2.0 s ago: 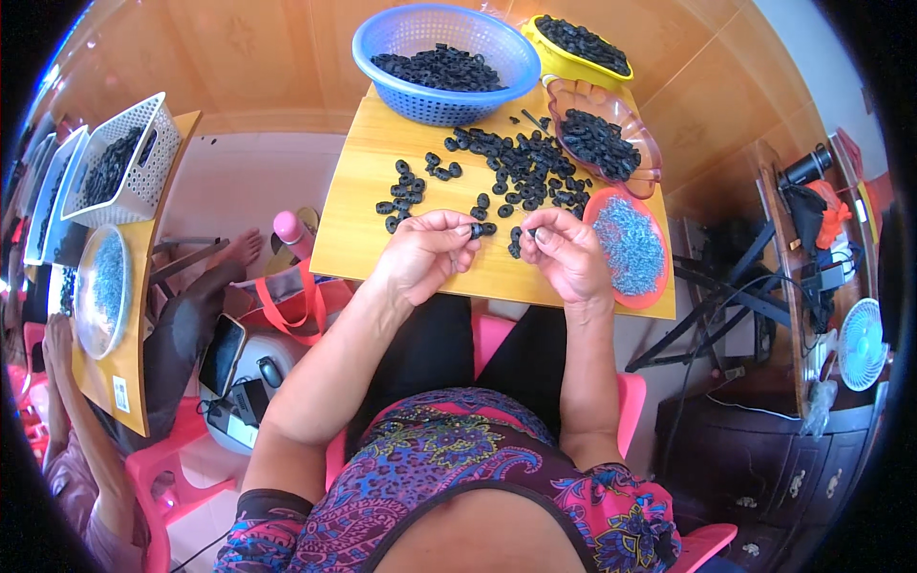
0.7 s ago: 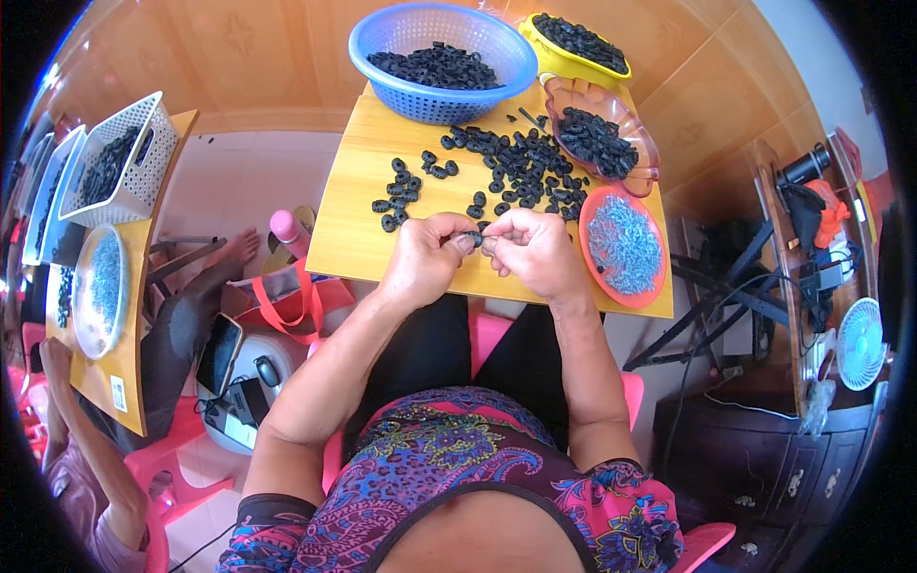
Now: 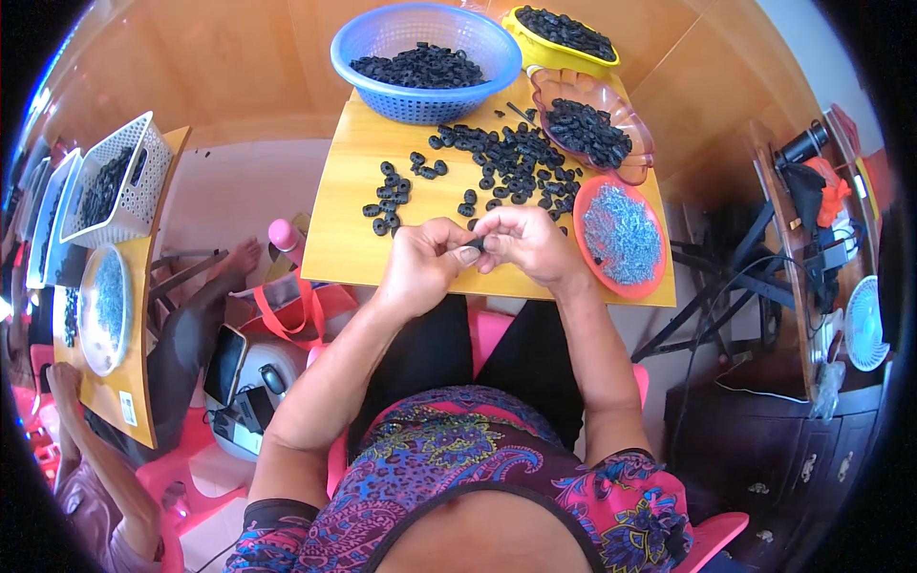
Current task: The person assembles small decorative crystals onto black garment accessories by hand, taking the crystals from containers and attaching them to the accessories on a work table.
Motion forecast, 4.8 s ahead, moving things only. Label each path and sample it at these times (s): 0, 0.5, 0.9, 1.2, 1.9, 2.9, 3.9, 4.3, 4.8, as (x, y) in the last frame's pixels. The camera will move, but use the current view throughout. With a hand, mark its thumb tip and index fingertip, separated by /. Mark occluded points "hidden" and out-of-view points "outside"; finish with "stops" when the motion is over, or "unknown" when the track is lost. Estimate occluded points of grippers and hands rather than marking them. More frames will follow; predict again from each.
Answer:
black oval cord-lock shell: hidden hidden hidden hidden hidden hidden (453, 216) (465, 233) (473, 238)
left hand: (477, 250)/(478, 249) (469, 250)/(475, 243) (471, 248)/(476, 236) (454, 236)/(448, 223) (493, 244)/(502, 209) (479, 213)/(480, 195) (441, 216)/(454, 203) (457, 237)/(470, 213) (465, 239)/(474, 226)
right hand: (483, 244)/(477, 237) (489, 246)/(482, 243) (487, 245)/(480, 238) (592, 146)/(587, 143) (518, 310)/(514, 301) (537, 288)/(529, 277) (521, 214)/(514, 207) (493, 241)/(485, 229) (494, 248)/(487, 239)

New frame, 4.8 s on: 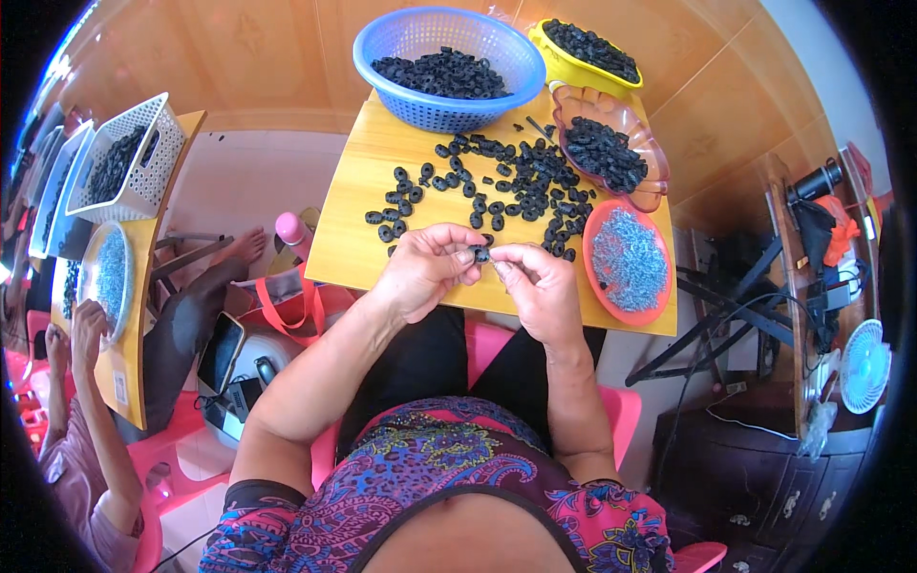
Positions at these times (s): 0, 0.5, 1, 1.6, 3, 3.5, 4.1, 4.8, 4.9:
black oval cord-lock shell: (480, 254) (470, 243) (462, 232) (477, 251) (480, 261) (486, 274) hidden hidden hidden
small black plunger insert: hidden hidden hidden (497, 256) (487, 261) (490, 274) hidden hidden hidden
left hand: (473, 253)/(482, 241) (462, 241)/(473, 228) (455, 233)/(463, 220) (471, 248)/(482, 240) (478, 263)/(486, 257) (485, 272)/(491, 269) (473, 260)/(489, 236) (466, 259)/(487, 245) (470, 259)/(490, 246)
right hand: (501, 265)/(494, 256) (505, 208)/(504, 205) (495, 186)/(497, 180) (505, 254)/(501, 247) (493, 267)/(494, 263) (490, 275)/(494, 274) (623, 167)/(628, 166) (611, 258)/(606, 246) (606, 260)/(601, 249)

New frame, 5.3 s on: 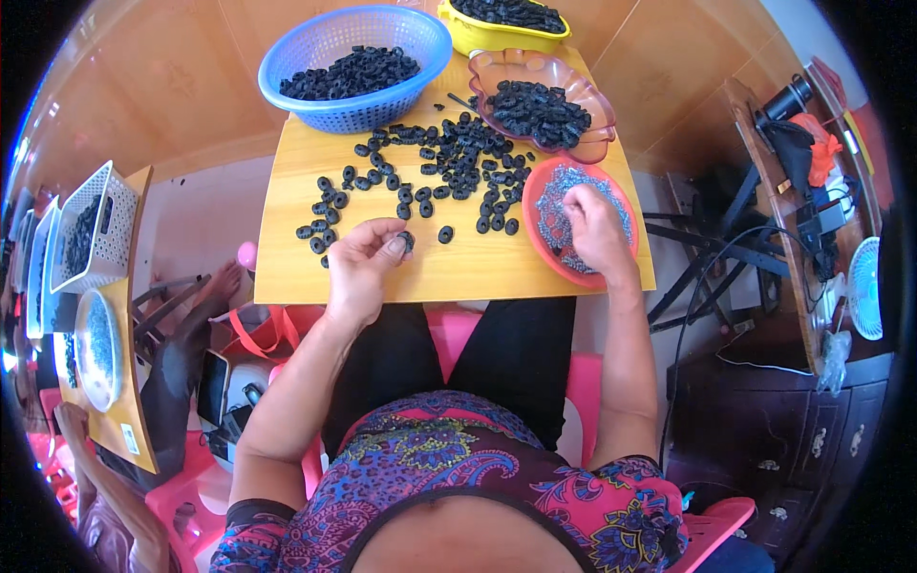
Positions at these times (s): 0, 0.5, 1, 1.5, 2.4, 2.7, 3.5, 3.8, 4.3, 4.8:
black oval cord-lock shell: (405, 241) (408, 248) (409, 255) (398, 245) (394, 244) (412, 258) (405, 249) (403, 250) (399, 244) (419, 238)
small black plunger insert: hidden hidden hidden hidden hidden hidden hidden hidden (452, 208) (433, 234)
left hand: (402, 241)/(406, 228) (409, 248)/(412, 237) (415, 265)/(416, 243) (408, 256)/(406, 234) (399, 248)/(394, 232) (419, 266)/(411, 235) (412, 258)/(407, 250) (409, 259)/(404, 250) (407, 252)/(405, 241) (415, 242)/(419, 230)
right hand: (573, 211)/(572, 206) (524, 220)/(518, 215) (486, 214)/(485, 202) (474, 206)/(471, 200) (427, 251)/(427, 242) (431, 255)/(427, 246) (485, 168)/(478, 159) (476, 170)/(466, 170) (459, 203)/(450, 199) (443, 235)/(437, 226)

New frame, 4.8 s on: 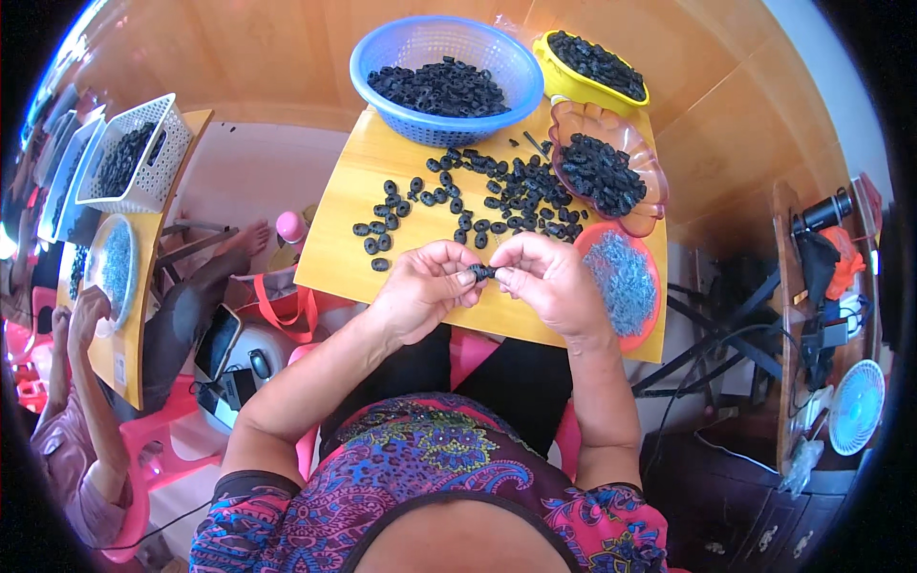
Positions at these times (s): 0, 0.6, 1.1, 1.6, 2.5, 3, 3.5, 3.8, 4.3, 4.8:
black oval cord-lock shell: (477, 272) (500, 273) (493, 283) (496, 291) hidden hidden hidden hidden hidden hidden
small black plunger insert: (490, 272) (509, 273) (499, 285) (504, 293) hidden hidden hidden hidden hidden hidden
black oval cord-lock shell: (480, 241) (480, 241) (480, 241) (480, 241) (480, 241) (472, 248) (463, 255) (466, 258) (468, 259) (472, 263)
left hand: (470, 273)/(476, 263) (493, 272)/(501, 267) (492, 287)/(496, 279) (494, 293)/(498, 288) (456, 253)/(462, 238) (468, 263)/(478, 250) (464, 266)/(467, 251) (468, 269)/(468, 256) (476, 267)/(470, 260) (477, 271)/(474, 264)
right hand: (499, 276)/(495, 266) (517, 278)/(513, 273) (506, 290)/(507, 286) (507, 297)/(508, 283) (631, 187)/(635, 180) (598, 268)/(595, 256) (604, 268)/(600, 251) (601, 270)/(594, 260) (615, 257)/(614, 250) (606, 259)/(606, 244)

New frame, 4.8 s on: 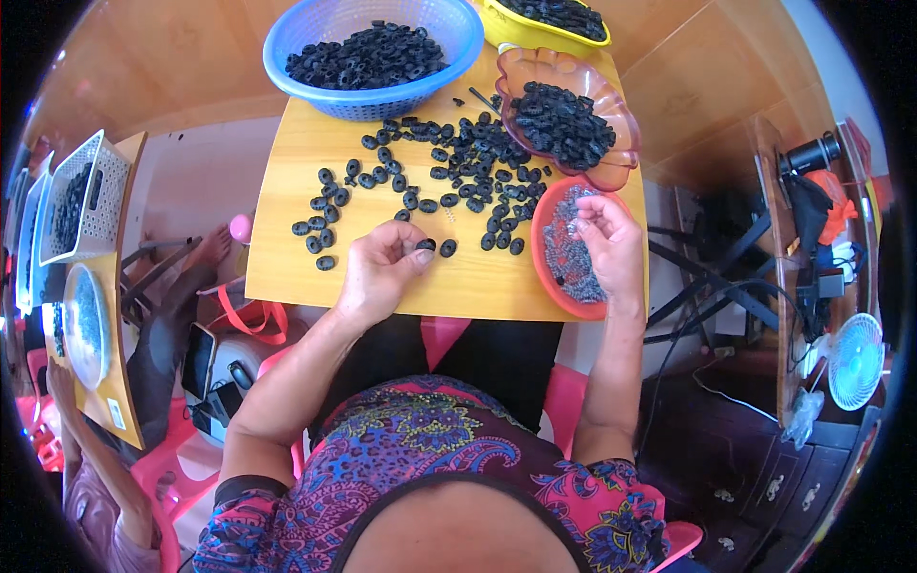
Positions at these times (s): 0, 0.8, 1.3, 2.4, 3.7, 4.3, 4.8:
black oval cord-lock shell: (426, 245) (415, 231) (426, 243) (435, 250) (429, 243) (429, 250) (437, 260)
right hand: (578, 222)/(577, 205) (486, 233)/(481, 225) (457, 251)/(460, 245) (470, 211)/(476, 210) (452, 243)/(445, 234) (445, 255)/(445, 253) (443, 264)/(443, 255)

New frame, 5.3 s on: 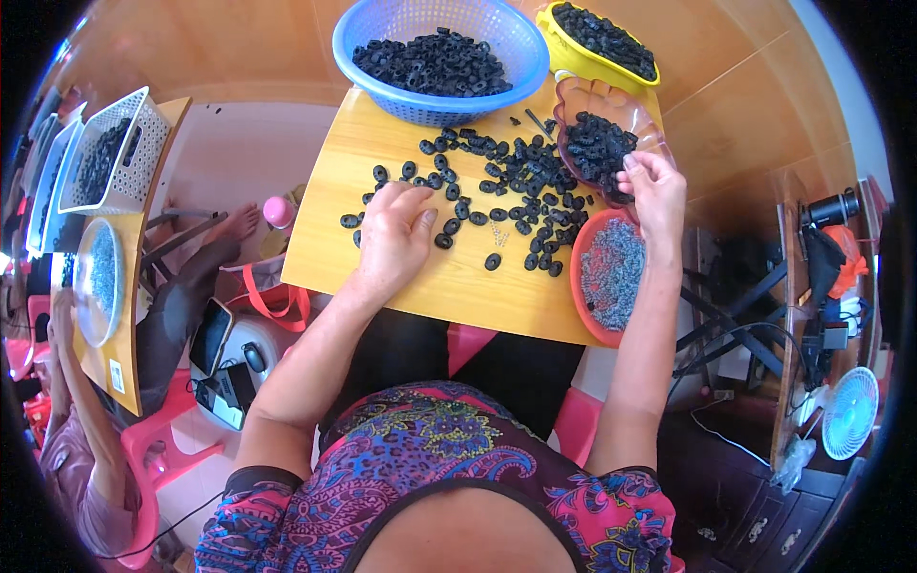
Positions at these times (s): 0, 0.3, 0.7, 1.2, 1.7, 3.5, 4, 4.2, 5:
black oval cord-lock shell: (477, 218) (477, 218) (470, 221) (461, 225) (460, 229) (470, 256) (476, 260) stops
left hand: (434, 219)/(434, 197) (458, 249)/(465, 224) (471, 247)/(480, 221) (449, 237)/(461, 220) (461, 240)/(463, 225) (471, 266)/(482, 247) (477, 266)/(485, 249) (473, 262)/(479, 245) (471, 263)/(477, 249)
right hand: (625, 163)/(628, 159) (551, 223)/(550, 210) (503, 205)/(499, 206) (488, 203)/(481, 194) (536, 249)/(527, 233) (494, 266)/(495, 273) (498, 258)/(499, 258) (509, 264)/(501, 261) (502, 265)/(498, 259)

